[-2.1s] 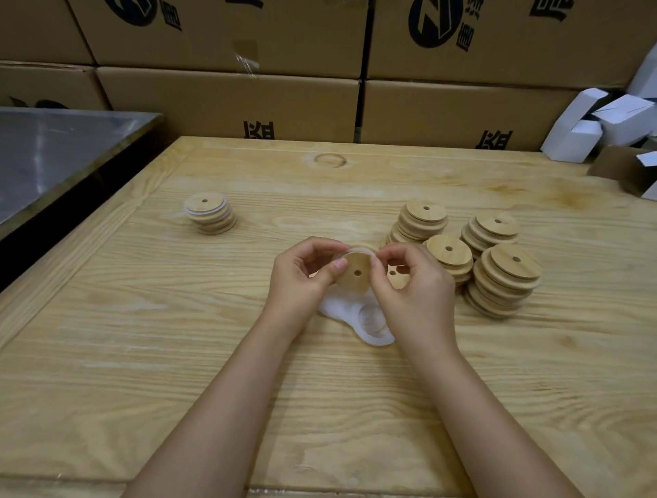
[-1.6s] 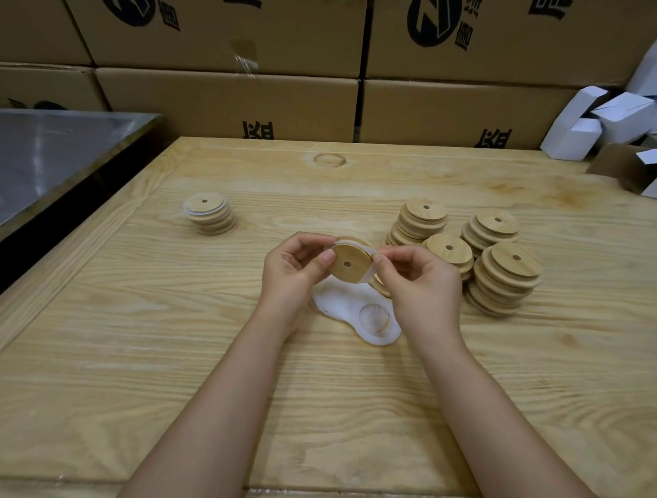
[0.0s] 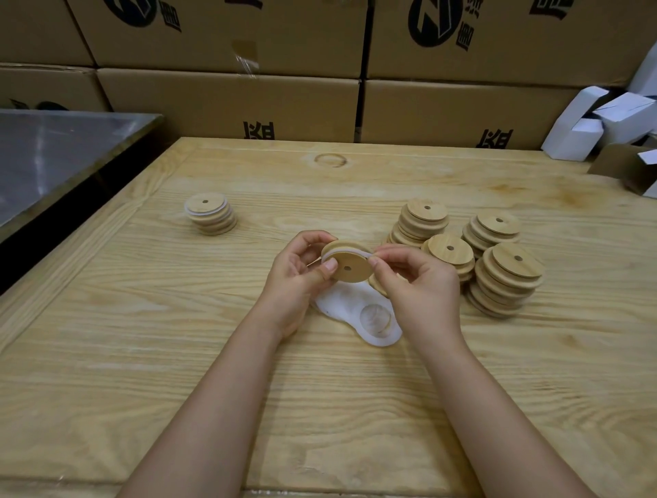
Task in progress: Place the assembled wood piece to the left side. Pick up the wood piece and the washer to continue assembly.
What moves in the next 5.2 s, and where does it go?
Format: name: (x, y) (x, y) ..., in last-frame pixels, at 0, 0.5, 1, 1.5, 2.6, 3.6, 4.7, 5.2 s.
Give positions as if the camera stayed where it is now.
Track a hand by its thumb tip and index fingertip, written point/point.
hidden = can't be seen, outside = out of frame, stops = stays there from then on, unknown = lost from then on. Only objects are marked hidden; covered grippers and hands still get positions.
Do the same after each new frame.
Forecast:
round wooden lid with silicone ring: (348, 263) (342, 258) (343, 262) (341, 265) (232, 238) (223, 246) stops
round wooden lid: (377, 284) (377, 284) (377, 284) (377, 284) (377, 284) (377, 284) (372, 262) (354, 258)
left hand: (344, 266)/(335, 241) (330, 258)/(328, 237) (331, 257)/(333, 245) (332, 254)/(339, 245) (240, 236)/(217, 226) (208, 242)/(199, 223) (351, 255)/(356, 241) (347, 267)/(351, 246)
right hand: (371, 259)/(371, 256) (372, 260)/(365, 250) (366, 267)/(365, 270) (362, 267)/(364, 271) (379, 261)/(366, 263) (423, 246)/(429, 240) (360, 275)/(376, 244) (378, 273)/(375, 253)

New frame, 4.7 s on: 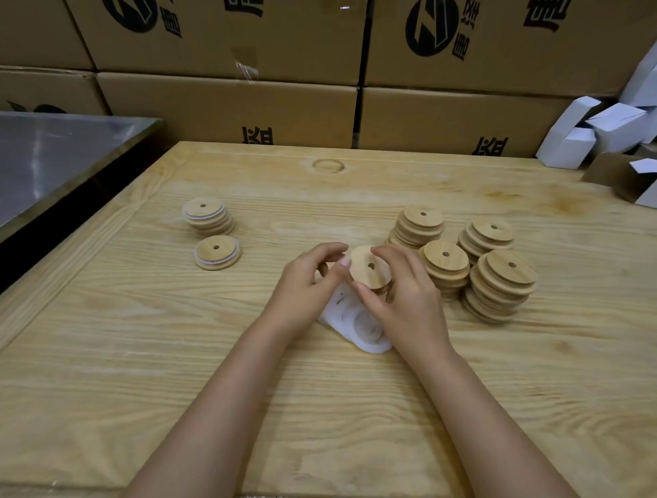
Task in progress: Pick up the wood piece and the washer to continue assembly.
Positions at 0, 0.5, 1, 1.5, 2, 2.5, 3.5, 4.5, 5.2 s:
round wooden lid: (369, 268) (350, 264) (347, 263) (351, 262) (363, 269) (361, 274) (358, 275) (351, 263) (354, 255)
translucent silicone ring: hidden hidden (368, 324) (360, 298) (362, 273) (359, 279) (359, 279) (351, 267) (354, 258)
left hand: (348, 260)/(352, 247) (344, 273)/(348, 252) (339, 272)/(343, 250) (343, 270)/(352, 241) (356, 262)/(353, 259) (341, 266)/(346, 263) (336, 269)/(336, 262) (330, 264)/(339, 246) (334, 262)/(339, 244)
right hand: (356, 280)/(373, 250) (374, 279)/(372, 259) (371, 302)/(364, 296) (372, 279)/(372, 278) (378, 263)/(382, 261) (382, 264)/(380, 262) (380, 266)/(379, 264) (373, 265)/(377, 263) (379, 256)/(379, 260)

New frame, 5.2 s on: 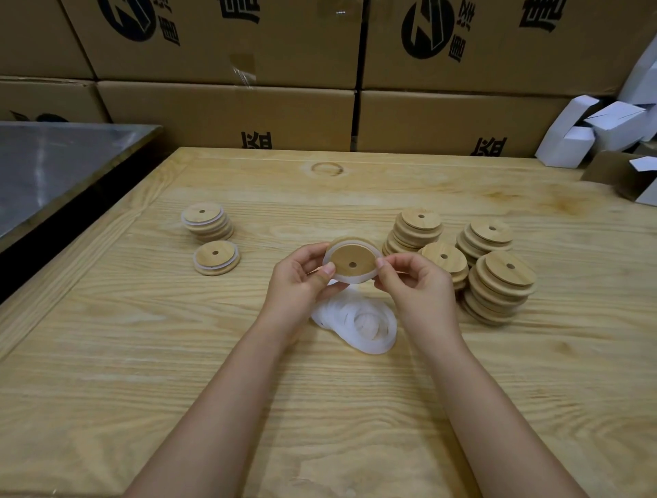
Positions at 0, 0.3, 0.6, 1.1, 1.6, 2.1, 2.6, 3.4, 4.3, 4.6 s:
round wooden lid: (352, 259) (354, 263) (350, 260) (344, 256) (357, 268) (350, 261) (347, 260) (354, 273) stops
translucent silicone ring: (352, 262) (354, 266) (350, 263) (344, 258) (357, 270) (350, 264) (347, 261) (354, 274) stops
left hand: (332, 266)/(337, 248) (336, 271)/(340, 254) (331, 267)/(335, 252) (328, 264)/(335, 247) (348, 268)/(347, 255) (338, 263)/(338, 252) (335, 261)/(339, 254) (347, 279)/(344, 265) (345, 271)/(341, 248) (341, 272)/(334, 255)

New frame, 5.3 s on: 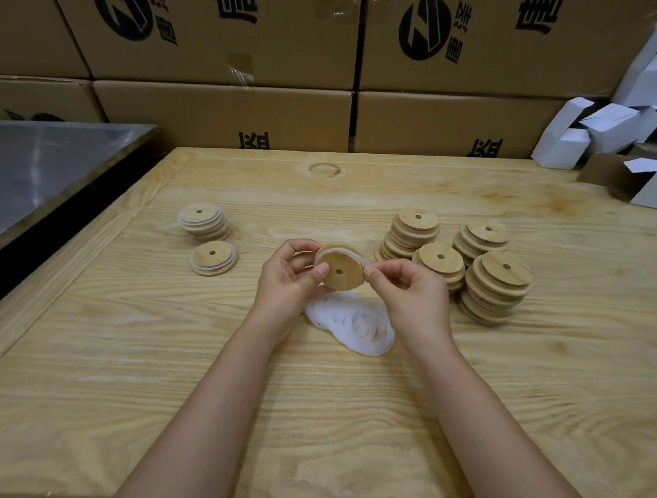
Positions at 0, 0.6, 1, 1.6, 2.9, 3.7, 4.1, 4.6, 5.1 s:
round wooden lid: (340, 268) (342, 273) (336, 268) (333, 271) (334, 278) (357, 263) (350, 264) (209, 247) (203, 250)
translucent silicone ring: (340, 269) (342, 273) (337, 270) (333, 275) (329, 287) (356, 264) (349, 265) (209, 249) (203, 252)
left hand: (327, 268)/(321, 250) (330, 267)/(324, 255) (327, 257)/(329, 259) (324, 255)/(328, 248) (336, 258)/(333, 258) (349, 278)/(343, 238) (356, 291)/(343, 236) (220, 250)/(190, 234) (208, 249)/(197, 251)
right hand: (366, 268)/(367, 268) (369, 268)/(366, 275) (368, 271)/(360, 266) (371, 267)/(365, 269) (342, 276)/(342, 280) (377, 260)/(385, 236) (372, 263)/(373, 245) (385, 262)/(365, 261) (392, 257)/(372, 261)

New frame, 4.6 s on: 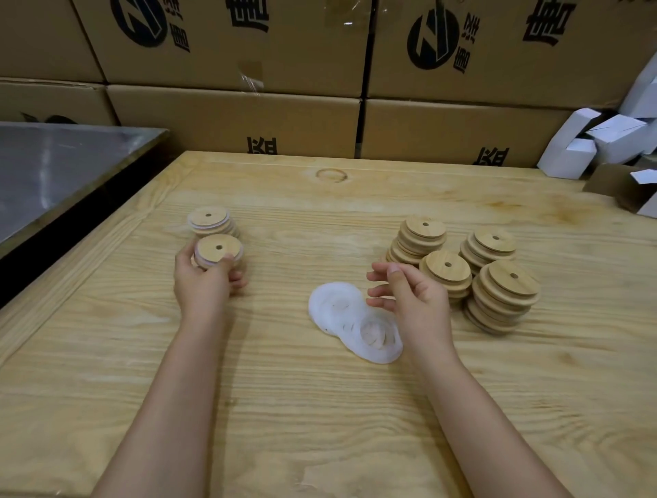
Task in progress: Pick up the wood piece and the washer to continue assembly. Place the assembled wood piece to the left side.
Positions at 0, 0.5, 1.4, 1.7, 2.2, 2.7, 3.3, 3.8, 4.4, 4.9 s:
round wooden lid: (447, 267) (447, 267) (435, 269) (425, 262) (354, 276) (339, 262) (348, 270) (366, 281) stops
translucent silicone ring: hidden hidden hidden hidden hidden (370, 333) (370, 320) (367, 289) stops
left hand: (228, 254)/(199, 237) (217, 252)/(206, 255) (236, 245)/(245, 234) (268, 245)/(278, 237) (334, 259)/(336, 243) (328, 256)/(332, 242) (340, 268)/(341, 249) (352, 276)/(353, 270) (353, 268)/(354, 271) (348, 271)/(348, 274)
right hand: (392, 268)/(373, 268) (400, 264)/(380, 268) (437, 289)/(444, 270) (431, 274)/(432, 259) (365, 286)/(359, 276) (369, 303)/(370, 301) (378, 296)/(375, 295) (377, 272)/(381, 270) (384, 270)/(383, 267) (385, 271)/(384, 268)

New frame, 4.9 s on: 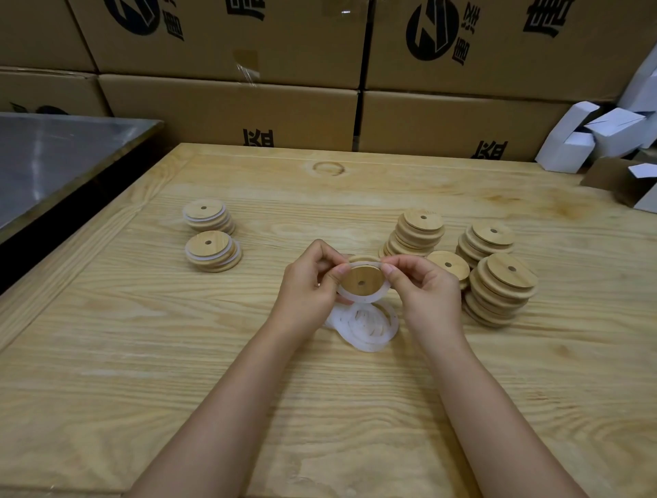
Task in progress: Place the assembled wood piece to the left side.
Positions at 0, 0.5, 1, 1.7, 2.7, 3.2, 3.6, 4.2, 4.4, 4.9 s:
round wooden lid: (362, 278) (361, 277) (357, 269) (359, 268) (350, 260) (364, 284) (359, 277) (355, 273) stops
translucent silicone ring: (363, 282) (362, 283) (356, 273) (360, 266) (350, 264) (364, 288) (359, 281) (356, 277) (357, 278) (351, 277)
left hand: (345, 264)/(345, 267) (349, 268)/(341, 267) (338, 261)/(333, 261) (345, 260)/(344, 239) (333, 263)/(334, 248) (351, 270)/(356, 259) (355, 276)/(355, 252) (345, 272)/(344, 252) (347, 272)/(348, 255) (351, 267)/(343, 259)
right hand: (383, 264)/(382, 261) (381, 262)/(381, 259) (379, 268)/(377, 269) (385, 263)/(385, 262) (376, 263)/(377, 263) (378, 266)/(376, 263) (374, 264)/(376, 260) (380, 266)/(381, 266) (378, 265)/(379, 264) (368, 270)/(370, 265)

